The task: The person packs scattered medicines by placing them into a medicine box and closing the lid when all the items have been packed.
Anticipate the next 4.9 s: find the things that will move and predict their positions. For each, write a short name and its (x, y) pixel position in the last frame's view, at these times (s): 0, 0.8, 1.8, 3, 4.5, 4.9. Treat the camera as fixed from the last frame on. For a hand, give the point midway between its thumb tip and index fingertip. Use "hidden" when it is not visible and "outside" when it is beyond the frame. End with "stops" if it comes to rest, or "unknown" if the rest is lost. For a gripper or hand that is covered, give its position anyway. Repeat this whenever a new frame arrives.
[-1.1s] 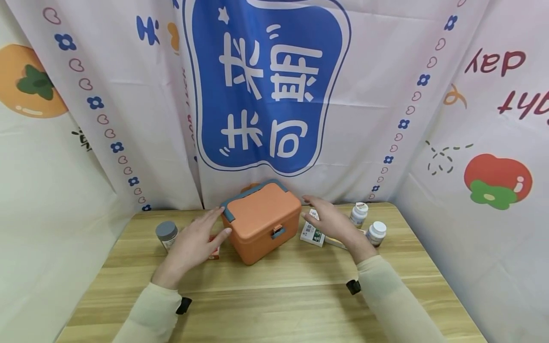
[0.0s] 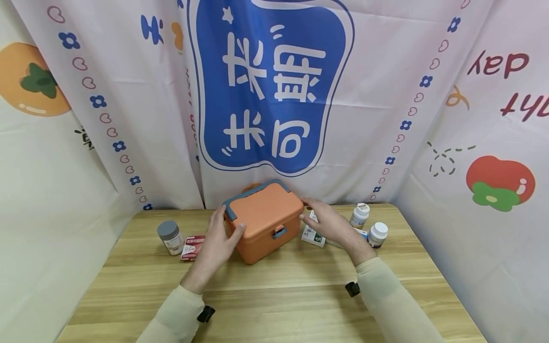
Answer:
orange medicine box with hinged lid: (263, 222) (266, 223) (269, 225) stops
right hand: (290, 207) (295, 210) (299, 216) (302, 216) (302, 209) (302, 205)

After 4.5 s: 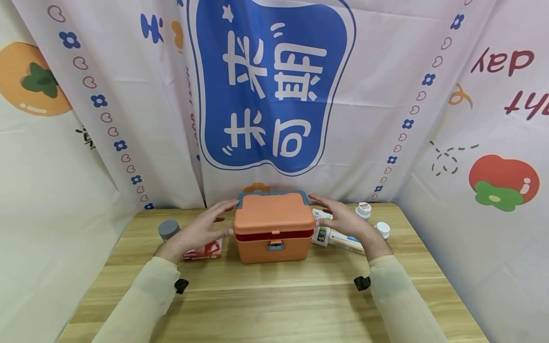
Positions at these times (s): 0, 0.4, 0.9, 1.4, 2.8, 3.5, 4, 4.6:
left hand: (229, 216) (230, 212) (230, 204) (231, 200) (230, 194) stops
right hand: (303, 209) (303, 204) (303, 200) (301, 198) (300, 195) stops

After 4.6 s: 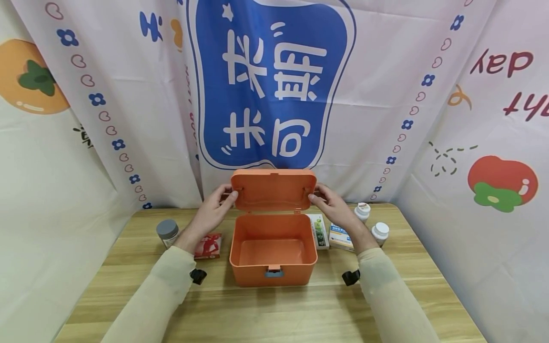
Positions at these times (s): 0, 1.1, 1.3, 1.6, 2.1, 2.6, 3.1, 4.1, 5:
left hand: (230, 190) (231, 192) (230, 193) (231, 193) (233, 193) (232, 194) (232, 196) (234, 198) (233, 204)

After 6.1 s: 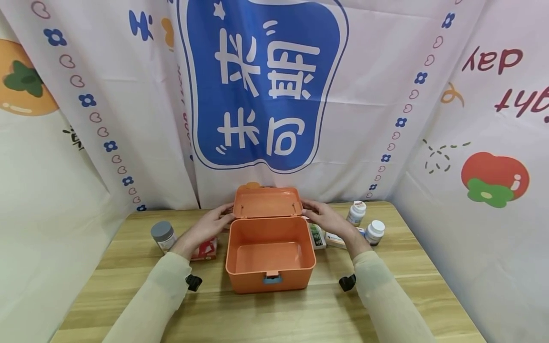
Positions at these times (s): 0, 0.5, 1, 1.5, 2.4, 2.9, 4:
left hand: (228, 208) (228, 209) (221, 207) (207, 202) (170, 195) (150, 199) (157, 221)

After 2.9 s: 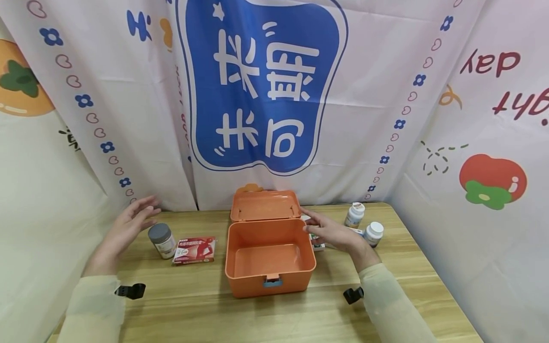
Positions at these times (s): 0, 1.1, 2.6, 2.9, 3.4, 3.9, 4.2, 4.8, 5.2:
medicine bottle with gray cap: (163, 241) (164, 241) (163, 236) (166, 231) (175, 227) (185, 222) (193, 222) (204, 219) (209, 217)
left hand: (147, 200) (155, 222) (159, 228) (164, 225) (171, 222) (181, 217) (187, 216) (199, 217) (206, 214)

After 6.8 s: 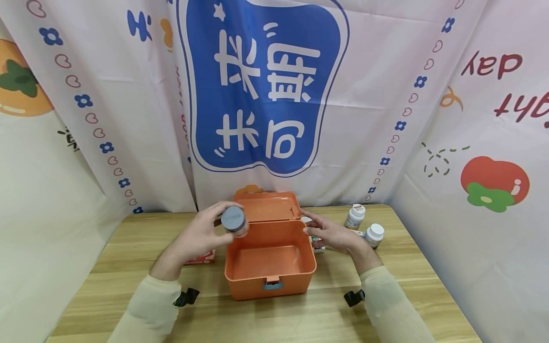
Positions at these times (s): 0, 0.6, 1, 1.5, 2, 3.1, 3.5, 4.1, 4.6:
medicine bottle with gray cap: (235, 222) (243, 230) (247, 234) (249, 239) (249, 243) (248, 250) stops
left hand: (232, 222) (240, 231) (244, 236) (246, 242) (244, 246) (244, 247) (242, 244) (233, 233) (223, 228)

